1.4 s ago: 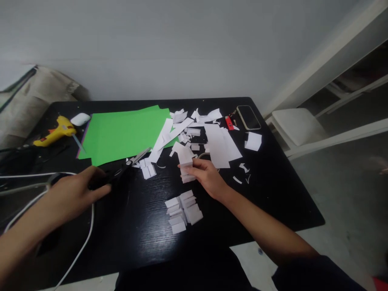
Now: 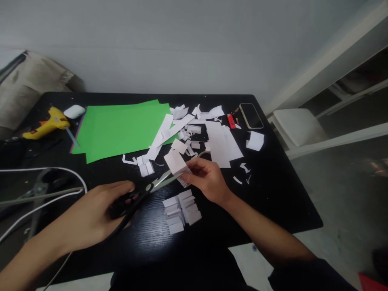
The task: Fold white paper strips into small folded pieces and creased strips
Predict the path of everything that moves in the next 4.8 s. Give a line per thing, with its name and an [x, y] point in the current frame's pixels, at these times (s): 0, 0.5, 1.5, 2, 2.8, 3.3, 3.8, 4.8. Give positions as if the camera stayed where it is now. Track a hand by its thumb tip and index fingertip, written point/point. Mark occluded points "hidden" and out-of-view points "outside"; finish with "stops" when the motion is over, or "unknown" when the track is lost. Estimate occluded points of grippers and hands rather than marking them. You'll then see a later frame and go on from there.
creased white paper strip: [179, 167] [178, 169] [177, 170] [175, 170] [184, 178] [183, 179] [182, 178] [176, 175]
black-handled scissors: [141, 195] [147, 195] [145, 194] [144, 193] [146, 192] [133, 173] [135, 174] [129, 176]
left hand: [132, 209]/[129, 210] [135, 207]/[133, 209] [133, 205]/[133, 209] [131, 206]/[130, 210] [142, 205]/[131, 210] [131, 182]/[115, 176] [131, 184]/[120, 177] [168, 177]/[172, 174]

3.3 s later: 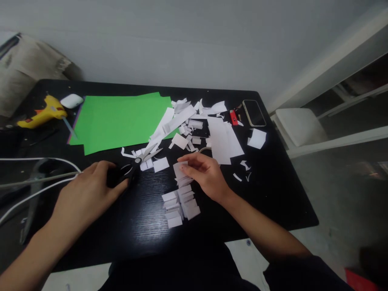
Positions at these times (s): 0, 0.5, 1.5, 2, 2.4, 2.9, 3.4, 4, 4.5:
creased white paper strip: [182, 174] [182, 173] [176, 170] [172, 167] stops
black-handled scissors: [132, 167] [134, 167] [124, 170] stops
left hand: [129, 175]/[114, 169] [129, 178]/[118, 170] [168, 172]/[172, 168] [168, 175]/[169, 171] [170, 173]/[165, 171] [170, 172]/[170, 166] [169, 173]/[173, 170] [167, 171]/[174, 170] [171, 171]/[163, 167]
right hand: [179, 168]/[178, 161] [180, 166]/[183, 160] [178, 171]/[182, 167] [177, 177]/[175, 170] [174, 176]/[180, 172] [177, 172]/[178, 167] [176, 172]/[179, 168] [182, 169]/[176, 170] [173, 174]/[186, 164]

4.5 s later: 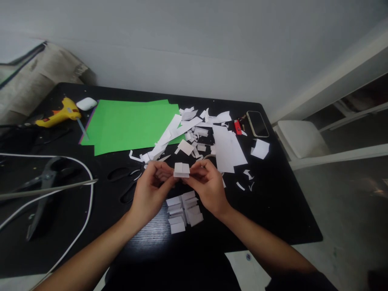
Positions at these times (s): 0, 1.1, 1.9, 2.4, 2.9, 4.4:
left hand: [178, 176]/[171, 172] [178, 177]/[177, 175] [177, 175]/[176, 174] [178, 175]/[177, 172] [172, 170]/[169, 167] [177, 174]/[175, 173]
right hand: [180, 178]/[192, 170] [180, 183]/[183, 171] [180, 181]/[185, 169] [178, 185]/[184, 171] [183, 178]/[184, 168] [181, 178]/[189, 174]

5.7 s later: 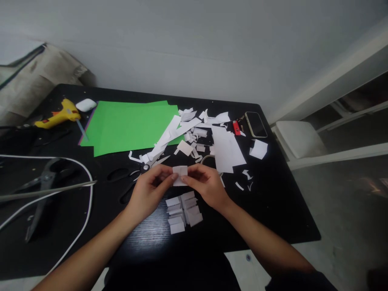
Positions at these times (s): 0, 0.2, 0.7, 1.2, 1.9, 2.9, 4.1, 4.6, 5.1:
left hand: [177, 175]/[175, 176] [179, 178]/[177, 177] [179, 177]/[174, 166] [178, 178]/[173, 164] [173, 176]/[176, 177] [172, 180]/[168, 162] [176, 180]/[177, 175] [172, 181]/[177, 182] [175, 180]/[175, 176]
right hand: [180, 180]/[182, 174] [180, 179]/[183, 175] [180, 180]/[185, 167] [181, 180]/[189, 162] [181, 179]/[184, 172] [183, 179]/[186, 176] stops

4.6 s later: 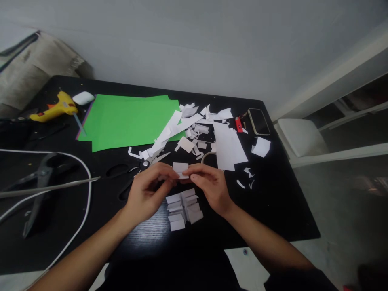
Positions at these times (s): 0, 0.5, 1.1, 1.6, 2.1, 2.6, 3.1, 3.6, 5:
creased white paper strip: [181, 171] [181, 170] [181, 171] [181, 171] [180, 172] [181, 174] [181, 174] [180, 172] [180, 179]
left hand: [173, 178]/[177, 179] [176, 177]/[175, 173] [177, 177]/[175, 176] [176, 177]/[176, 177] [176, 176]/[176, 175] [177, 173]/[179, 169] [179, 174]/[179, 170] [174, 171]/[173, 168] [179, 177]/[178, 172]
right hand: [187, 176]/[184, 174] [182, 178]/[184, 173] [183, 177]/[186, 175] [183, 176]/[186, 174] [182, 176]/[187, 171] [178, 181]/[181, 170] [179, 181]/[181, 171] [180, 175]/[183, 174] [179, 180]/[185, 177]

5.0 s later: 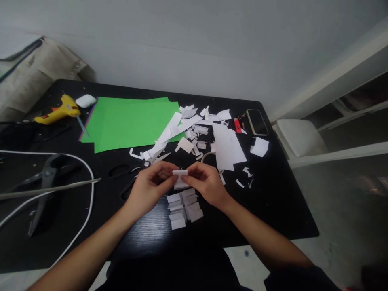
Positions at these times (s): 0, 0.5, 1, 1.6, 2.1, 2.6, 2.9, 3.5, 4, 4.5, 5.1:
creased white paper strip: [181, 179] [181, 175] [183, 175] [192, 176] [191, 174] [191, 174] [190, 175] [187, 178] stops
black-handled scissors: [137, 171] [137, 171] [140, 170] [104, 179] [117, 191] [132, 203] [144, 201] [154, 198] [154, 196] [153, 197] [147, 191]
left hand: [179, 177]/[178, 172] [169, 171]/[169, 167] [132, 187]/[126, 174] [105, 197]/[98, 185] unknown
right hand: [179, 179]/[185, 177] [181, 175]/[186, 173] [185, 173]/[187, 171] [188, 175]/[194, 175] [188, 174]/[190, 167] [187, 171]/[191, 163] [185, 173]/[192, 166] [183, 177]/[189, 169] stops

